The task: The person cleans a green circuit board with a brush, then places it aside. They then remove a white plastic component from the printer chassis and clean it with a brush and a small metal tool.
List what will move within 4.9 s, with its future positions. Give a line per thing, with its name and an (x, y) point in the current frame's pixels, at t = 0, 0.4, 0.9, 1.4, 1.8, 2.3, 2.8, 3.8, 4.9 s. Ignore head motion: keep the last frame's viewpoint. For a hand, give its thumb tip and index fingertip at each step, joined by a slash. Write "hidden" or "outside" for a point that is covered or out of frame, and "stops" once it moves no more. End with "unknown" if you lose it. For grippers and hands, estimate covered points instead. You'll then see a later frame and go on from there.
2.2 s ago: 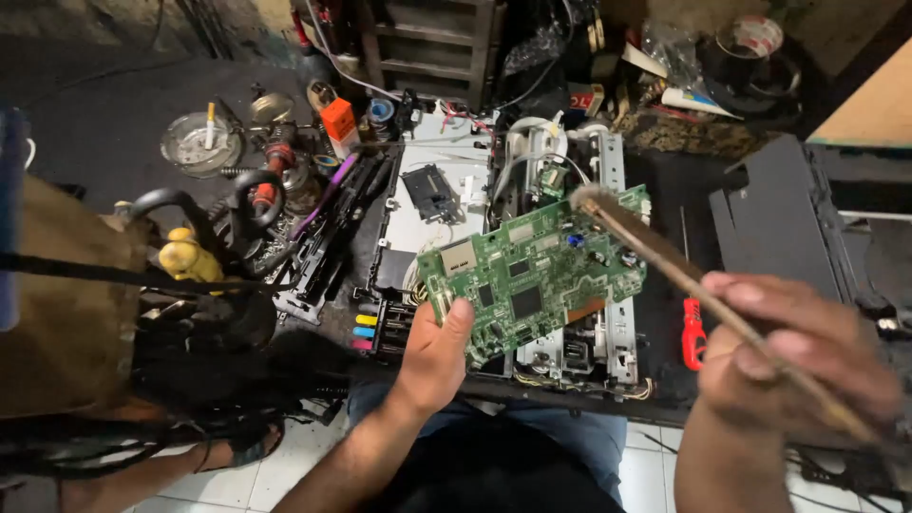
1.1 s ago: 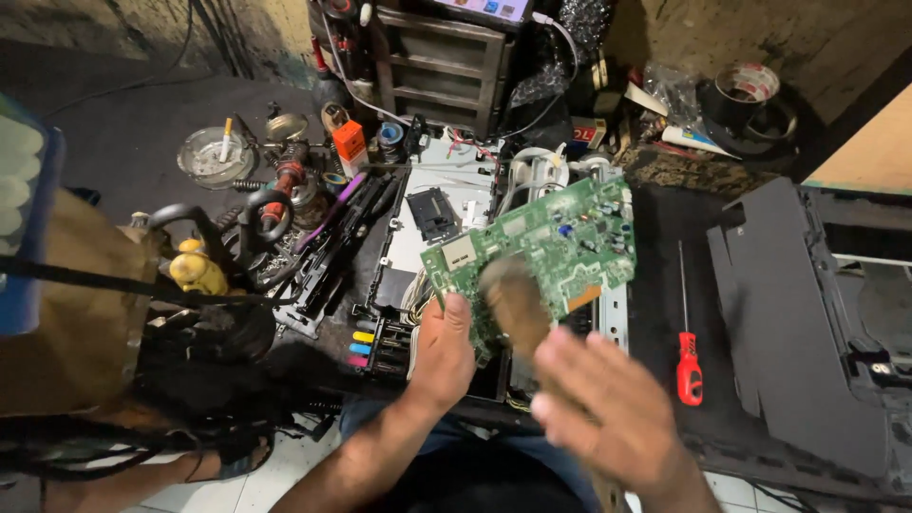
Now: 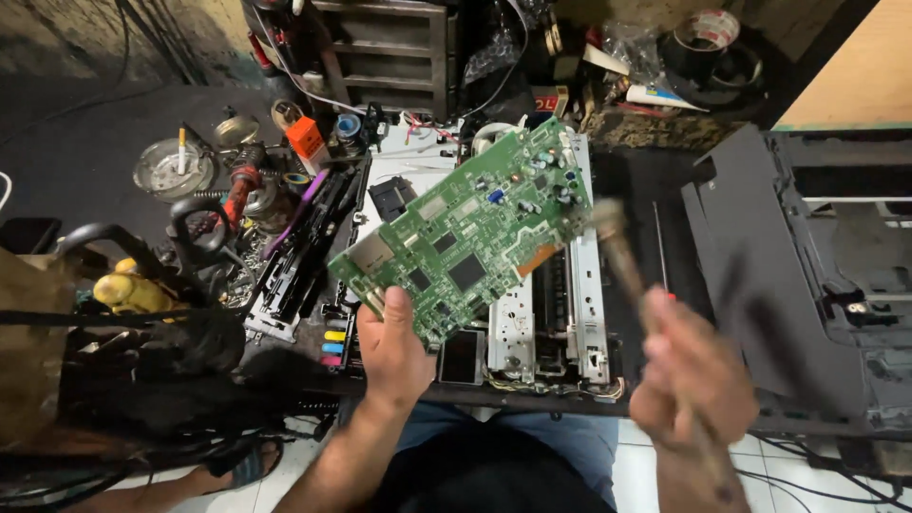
green circuit board: (465, 232) (476, 235) (477, 250) (468, 218) (471, 219) (467, 211) (489, 233) (488, 237) (502, 254)
wooden-handled brush: (663, 342) (682, 322) (579, 337) (526, 374) (568, 360) (583, 344) (520, 395) (526, 402) (544, 355)
left hand: (395, 291)/(394, 323) (413, 297)/(408, 333) (442, 316)/(442, 348) (391, 301)/(411, 317) (384, 302)/(404, 318) (379, 297)/(398, 326) (387, 293)/(403, 325) (384, 291)/(410, 330) (402, 298)/(406, 332)
right hand: (663, 375)/(654, 342) (670, 368)/(667, 321) (573, 358)/(564, 332) (520, 419)/(517, 394) (572, 421)/(564, 385) (569, 377)/(567, 360) (505, 417)/(503, 388) (538, 458)/(518, 426) (568, 412)/(559, 393)

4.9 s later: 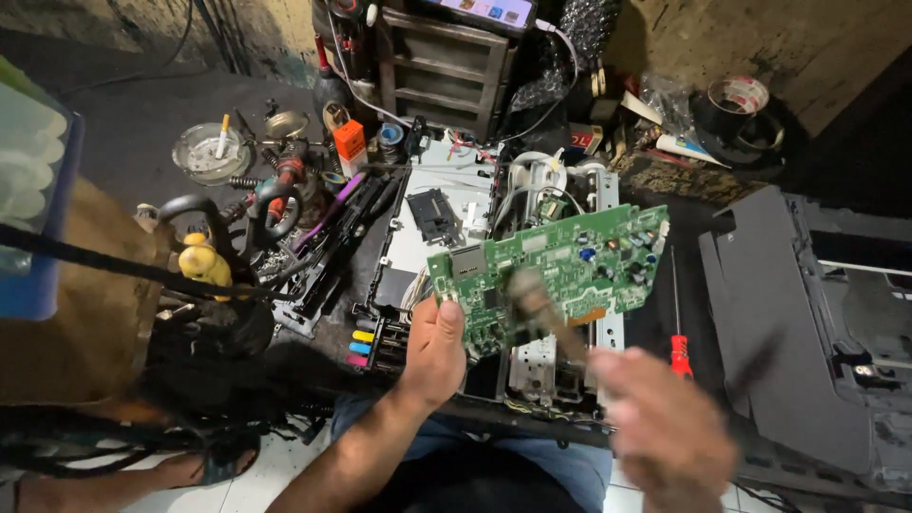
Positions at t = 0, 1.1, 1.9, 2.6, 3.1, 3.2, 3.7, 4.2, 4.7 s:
green circuit board: (550, 276) (566, 289) (576, 293) (577, 302) (569, 294) (566, 294) (561, 293) (567, 301) (557, 289)
wooden-handled brush: (596, 378) (618, 393) (695, 385) (626, 383) (583, 380) (588, 384) (643, 372) (597, 381) (638, 370)
left hand: (451, 307)/(443, 341) (457, 309)/(450, 340) (471, 308)/(461, 337) (473, 317)/(464, 343) (466, 304)/(486, 341) (470, 308)/(506, 334) (458, 310)/(448, 335) (475, 307)/(515, 336) (453, 303)/(447, 334)
right hand: (620, 435)/(605, 417) (641, 425)/(632, 408) (710, 413)/(721, 390) (641, 418)/(645, 384) (602, 415)/(601, 387) (607, 415)/(613, 384) (658, 396)/(664, 376) (614, 407)/(612, 384) (659, 402)/(649, 364)

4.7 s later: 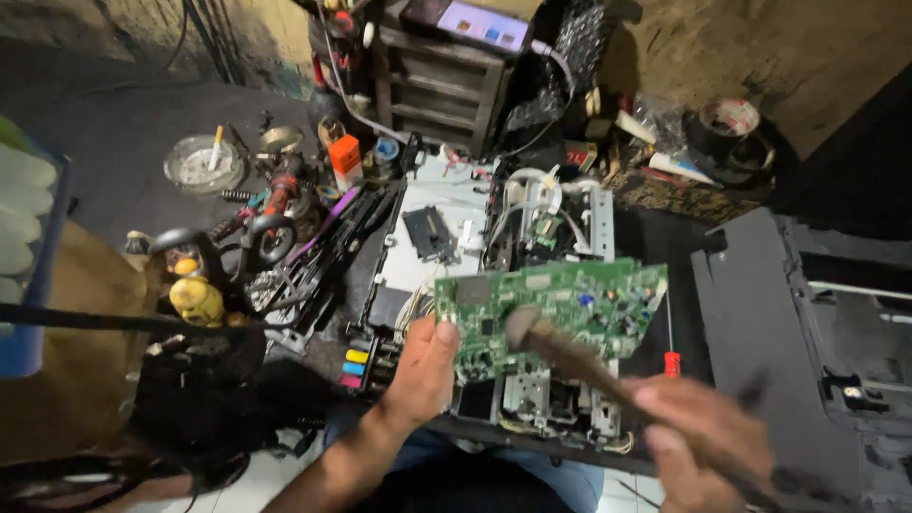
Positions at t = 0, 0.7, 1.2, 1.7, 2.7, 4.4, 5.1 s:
green circuit board: (550, 313) (541, 291) (535, 277) (518, 274) (534, 285) (513, 251) (499, 255)
wooden-handled brush: (630, 399) (574, 421) (563, 402) (542, 428) (548, 389) (540, 430) (515, 405)
left hand: (446, 327)/(440, 357) (433, 313)/(464, 354) (417, 314)/(487, 315) (421, 313)/(431, 354) (428, 312)/(457, 309) (408, 321)/(413, 314) unknown
right hand: (651, 432)/(641, 393) (587, 435)/(570, 410) (570, 428)/(567, 402) (552, 444)/(544, 436) (560, 408)/(552, 391) (546, 447)/(545, 434) (534, 438)/(518, 420)

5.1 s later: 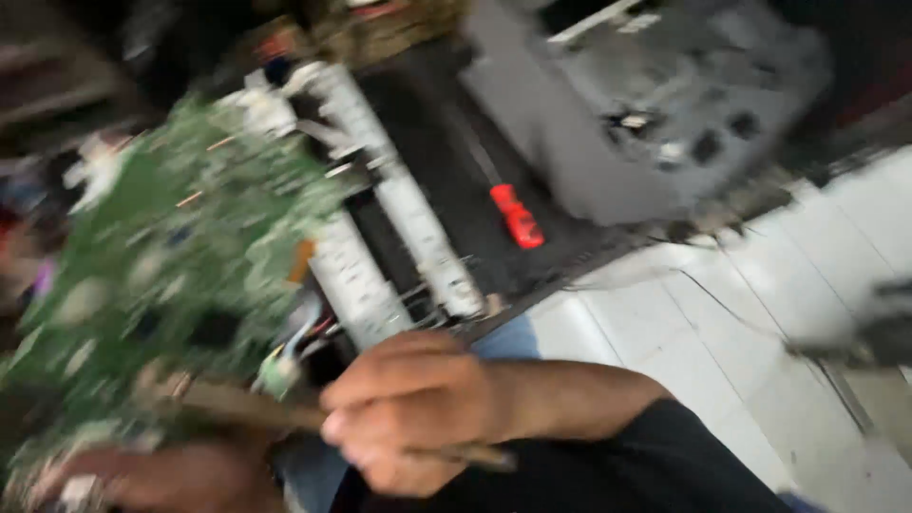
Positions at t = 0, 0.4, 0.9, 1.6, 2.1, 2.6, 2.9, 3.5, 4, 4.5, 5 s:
green circuit board: (261, 230) (238, 249) (196, 279) (260, 276) (235, 266) (251, 266) (246, 270) (259, 264) (233, 292) (236, 265) (241, 249)
wooden-handled brush: (314, 419) (334, 462) (318, 453) (324, 431) (249, 465) (335, 370) (364, 355) (315, 384) (410, 197) (472, 268) (388, 332)
right hand: (356, 433)/(328, 430) (354, 474)/(348, 458) (338, 484)/(319, 450) (339, 454)/(315, 425) (287, 493)/(272, 468) (358, 383)/(347, 364) (386, 358)/(380, 347) (337, 409)/(331, 400) (415, 219)/(425, 188) (482, 301)/(483, 271) (417, 346)/(417, 342)

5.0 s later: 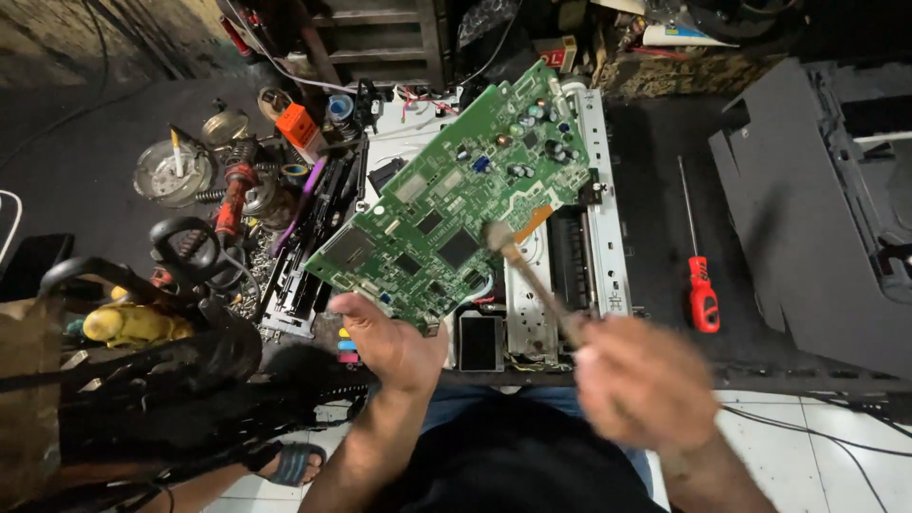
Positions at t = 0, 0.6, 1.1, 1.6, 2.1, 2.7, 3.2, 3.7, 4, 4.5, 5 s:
green circuit board: (456, 204) (452, 187) (455, 192) (460, 200) (453, 207) (459, 220) (444, 223) (441, 215) (452, 214) (453, 219) (443, 239)
wooden-handled brush: (573, 331) (594, 345) (548, 365) (626, 354) (607, 356) (724, 302) (603, 345) (650, 305) (606, 321) (548, 357) (641, 306)
left hand: (445, 313)/(351, 318) (345, 294)/(361, 259) (336, 283)/(390, 248) (385, 295)/(348, 265) (427, 311)/(319, 304) (402, 317)/(337, 295) (337, 335)/(369, 275) (426, 309)/(330, 323) (436, 312)/(338, 325) (444, 320)/(350, 334) (326, 355)/(325, 335)
right hand: (591, 357)/(596, 353) (591, 370)/(595, 364) (555, 391)/(561, 379) (641, 380)/(643, 357) (631, 367)/(637, 352) (741, 324)/(739, 314) (631, 339)/(622, 333) (653, 328)/(638, 323) (598, 349)/(606, 351) (564, 359)/(568, 365) (657, 344)/(635, 353)

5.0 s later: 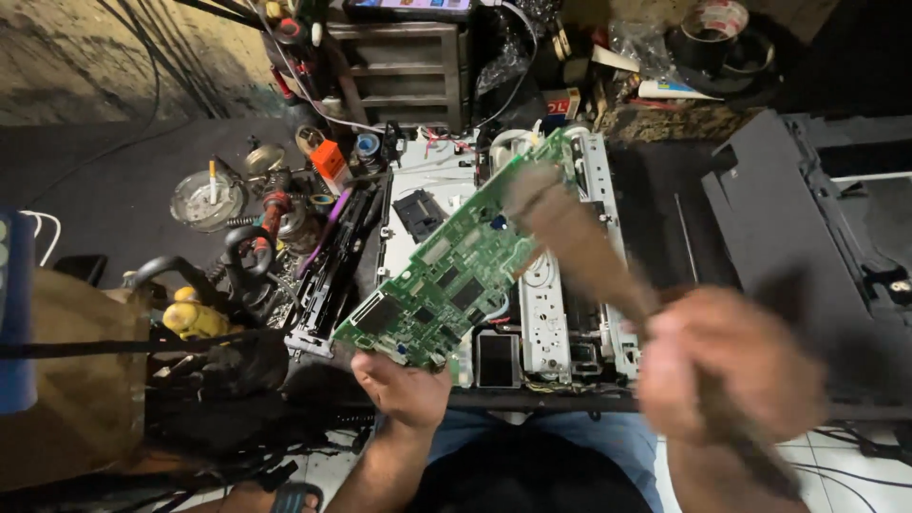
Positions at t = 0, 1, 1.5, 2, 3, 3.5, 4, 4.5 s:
green circuit board: (460, 261) (473, 268) (469, 247) (439, 237) (482, 252) (515, 276) (510, 290) (511, 290)
wooden-handled brush: (648, 313) (634, 320) (557, 357) (532, 373) (715, 304) (616, 268) (624, 278) (625, 287)
left hand: (352, 365)/(344, 352) (394, 364)/(392, 336) (393, 357)/(382, 346) (457, 326)/(328, 337) (377, 368)/(394, 319) (427, 390)/(467, 378) (428, 423)/(467, 331) (428, 418)/(465, 331)
right hand: (665, 345)/(645, 357) (636, 326)/(617, 342) (546, 398)/(554, 385) (539, 404)/(536, 378) (647, 283)/(644, 275) (553, 256)/(567, 237) (552, 251)/(560, 246) (557, 253)/(565, 252)

